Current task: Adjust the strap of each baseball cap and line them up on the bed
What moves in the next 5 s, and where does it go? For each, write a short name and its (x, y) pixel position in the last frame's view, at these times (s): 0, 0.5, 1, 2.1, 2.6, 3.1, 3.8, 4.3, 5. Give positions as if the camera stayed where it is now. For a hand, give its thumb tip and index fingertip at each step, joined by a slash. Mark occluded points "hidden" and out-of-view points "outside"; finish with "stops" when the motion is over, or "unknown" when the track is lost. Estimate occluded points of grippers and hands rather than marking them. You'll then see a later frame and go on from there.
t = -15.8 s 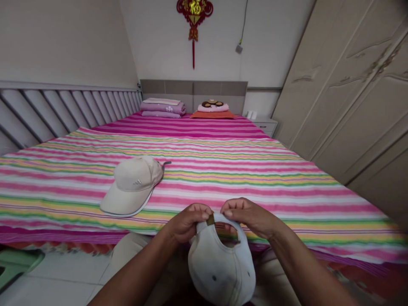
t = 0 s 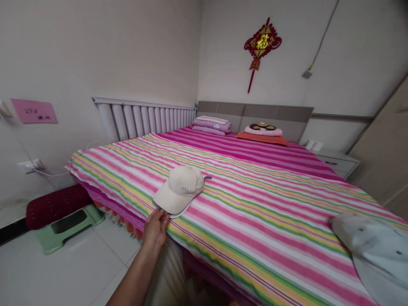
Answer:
beige baseball cap: (180, 188) (183, 182) (225, 207) (262, 266) (273, 296) outside outside outside outside
left hand: (163, 211)/(160, 208) (172, 198)/(169, 198) (214, 247)/(214, 224) unknown

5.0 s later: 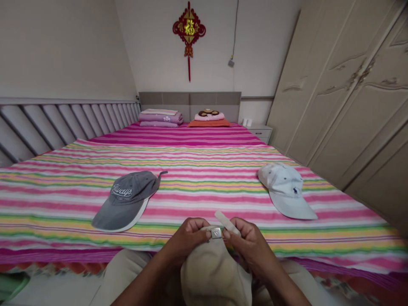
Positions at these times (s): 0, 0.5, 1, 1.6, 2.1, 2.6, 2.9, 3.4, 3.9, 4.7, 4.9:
beige baseball cap: (214, 272) (216, 274) (218, 274) (219, 275) (218, 276) (217, 276) (217, 278) (219, 280) (220, 281) stops
left hand: (213, 232)/(211, 237) (218, 235)/(214, 240) (220, 232)/(217, 239) (222, 240)/(220, 230) (209, 227)/(213, 229) (210, 230)/(211, 227) (212, 235)/(212, 230) (216, 243)/(216, 234) (215, 246)/(213, 235) (214, 248)/(213, 238) (217, 255)/(215, 243)
right hand: (223, 230)/(228, 237) (223, 227)/(229, 236) (224, 237)/(220, 230) (232, 235)/(227, 235) (233, 229)/(236, 245) (228, 235)/(231, 246) (226, 237)/(230, 251) (223, 237)/(230, 246) (225, 239)/(229, 247) (224, 239)/(228, 248) (222, 241)/(228, 251)

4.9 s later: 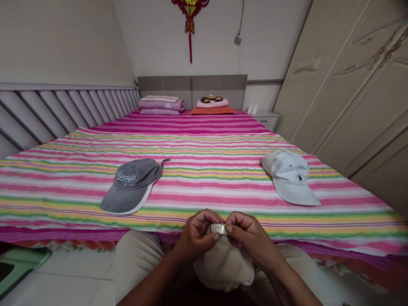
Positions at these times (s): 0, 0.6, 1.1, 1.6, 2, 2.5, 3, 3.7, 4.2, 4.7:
beige baseball cap: (223, 261) (223, 260) (220, 259) (218, 256) (217, 257) (218, 260) (216, 263) (216, 265) (218, 257) (219, 257)
left hand: (219, 236)/(218, 225) (221, 237)/(221, 228) (217, 232)/(217, 223) (214, 228)/(214, 221) (216, 232)/(216, 223) (212, 227)/(213, 230) (209, 231)/(206, 231) (207, 236)/(200, 234) (208, 225)/(206, 231) (200, 215)/(201, 221)
right hand: (225, 224)/(230, 233) (225, 226)/(231, 234) (224, 223)/(227, 231) (221, 222)/(223, 225) (219, 224)/(224, 231) (221, 226)/(223, 227) (219, 237)/(211, 232) (219, 241)/(211, 238) (222, 222)/(215, 221) (236, 214)/(233, 222)

